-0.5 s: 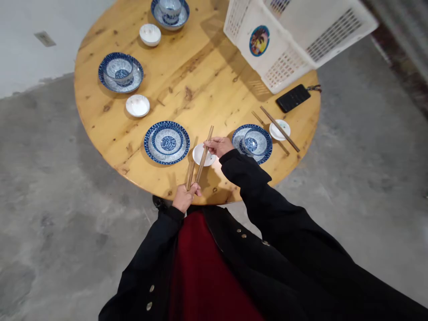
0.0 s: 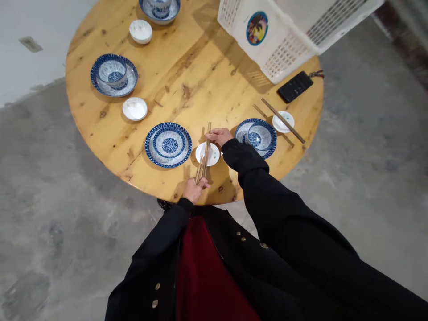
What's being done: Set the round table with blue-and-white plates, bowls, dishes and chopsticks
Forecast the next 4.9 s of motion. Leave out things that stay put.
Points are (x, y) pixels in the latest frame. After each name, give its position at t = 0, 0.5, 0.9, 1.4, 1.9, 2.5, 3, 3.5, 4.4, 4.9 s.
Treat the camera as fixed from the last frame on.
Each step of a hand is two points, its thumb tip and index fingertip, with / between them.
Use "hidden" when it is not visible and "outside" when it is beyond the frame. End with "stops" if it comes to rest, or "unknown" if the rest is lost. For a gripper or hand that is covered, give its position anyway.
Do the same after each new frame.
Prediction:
bunch of wooden chopsticks: (199, 174) (191, 177) (170, 182) (172, 183) (174, 182) (177, 182) (179, 181) (172, 182) (155, 191) (151, 191)
left hand: (207, 179)/(208, 183) (197, 177)/(198, 185) (181, 180)/(184, 184) (180, 181)/(183, 185) unknown
right hand: (204, 136)/(209, 138) (218, 130)/(219, 132) (191, 173)/(197, 181) (201, 172)/(204, 178) (198, 171)/(202, 177) (198, 167)/(200, 174) (200, 167)/(201, 173) (212, 167)/(213, 174) (205, 170)/(205, 176) (201, 171)/(202, 176)

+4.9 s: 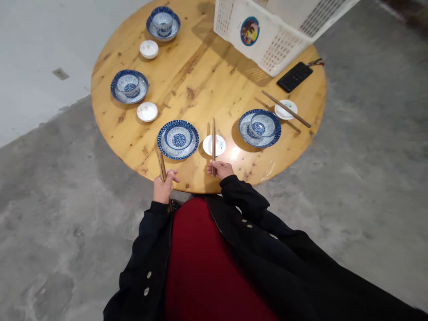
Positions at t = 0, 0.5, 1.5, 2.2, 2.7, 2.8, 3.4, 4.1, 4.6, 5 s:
pair of wooden chopsticks: (214, 146) (216, 149) (213, 147) (224, 155) (226, 141) (224, 140) (217, 138) (213, 141) stops
bunch of wooden chopsticks: (165, 176) (166, 177) (152, 181) (163, 172) (182, 163) (190, 164) (203, 158) (205, 158) (207, 159) (209, 159)
left hand: (175, 169)/(177, 173) (173, 168)/(180, 173) (163, 173)/(167, 175) (175, 166)/(177, 170) (192, 165)/(192, 170) (199, 165)/(199, 167) (213, 163)/(211, 171) (215, 162)/(214, 169) stops
right hand: (209, 160)/(210, 165) (213, 157)/(211, 158) (210, 143)/(212, 148) (219, 156)/(218, 158) (220, 142)/(221, 148) (215, 138)/(220, 143) (210, 133)/(217, 134) (212, 129)/(217, 130) stops

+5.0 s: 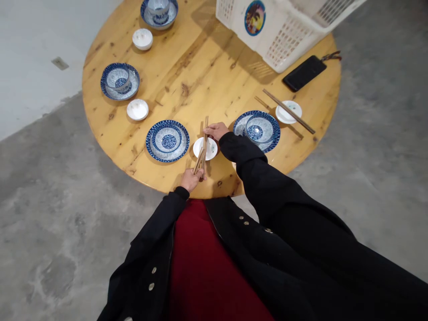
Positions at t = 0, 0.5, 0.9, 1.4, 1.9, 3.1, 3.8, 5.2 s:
bunch of wooden chopsticks: (198, 164) (194, 164) (178, 170) (158, 184) (132, 194) (90, 180) (85, 121) (85, 104)
left hand: (206, 169)/(205, 176) (199, 168)/(199, 176) (189, 163)/(194, 169) (172, 181)/(180, 185) (144, 191)/(156, 193) (105, 180)/(107, 184) (98, 131)/(103, 129) (96, 117)/(104, 123)
right hand: (201, 131)/(206, 135) (202, 127)/(207, 134) (204, 140)/(203, 142) (153, 174)/(157, 172) (121, 187)/(128, 182) (66, 188)/(72, 186) (63, 120)/(69, 124) (66, 97)/(72, 98)

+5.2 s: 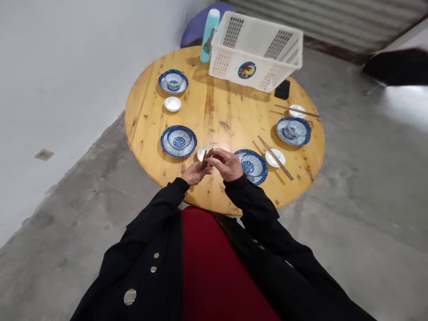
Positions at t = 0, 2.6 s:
bunch of wooden chopsticks: (205, 160) (195, 180)
left hand: (214, 168)/(211, 172) (205, 174)/(204, 180)
right hand: (208, 159)/(207, 159) (210, 139)/(214, 138)

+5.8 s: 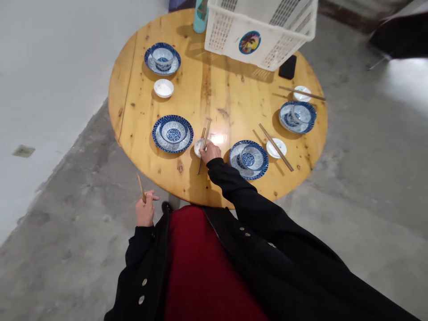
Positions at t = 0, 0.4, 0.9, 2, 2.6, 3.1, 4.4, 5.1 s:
bunch of wooden chopsticks: (142, 191) (143, 191) (143, 193) (146, 183) (148, 167) (141, 163) (87, 104) (97, 76)
left hand: (150, 192)/(155, 193) (151, 193)/(156, 194) (151, 193)/(155, 194) (168, 188)/(170, 181) (119, 207)/(126, 202) (99, 223)/(108, 216) (78, 130)/(87, 143) (81, 89)/(86, 104)
right hand: (201, 150)/(204, 149) (202, 150)/(204, 150) (200, 150)/(201, 152) (144, 182)/(149, 188) (153, 157)/(156, 162) (146, 151)/(152, 157) (102, 96)/(111, 108) (121, 77)/(128, 90)

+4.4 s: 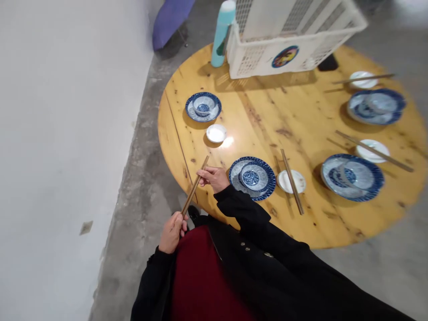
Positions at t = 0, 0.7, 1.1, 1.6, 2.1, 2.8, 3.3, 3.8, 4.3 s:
bunch of wooden chopsticks: (195, 187) (185, 152) (198, 135) (214, 123) (215, 123) (215, 123) (216, 124) (213, 124) (206, 120)
left hand: (183, 213)/(188, 220) (166, 168)/(167, 178) (181, 152)/(180, 160) (199, 139)/(196, 143) (199, 138)/(197, 142) (200, 138)/(198, 142) (200, 137)/(198, 141) (194, 134)/(192, 141) (159, 146)/(160, 151)
right hand: (196, 170)/(199, 176) (199, 142)/(203, 149) (214, 126)/(216, 132) (227, 119)/(229, 124) (226, 119)/(227, 125) (227, 120)/(227, 125) (228, 120)/(228, 125) (232, 116)/(230, 125) (198, 146)/(198, 153)

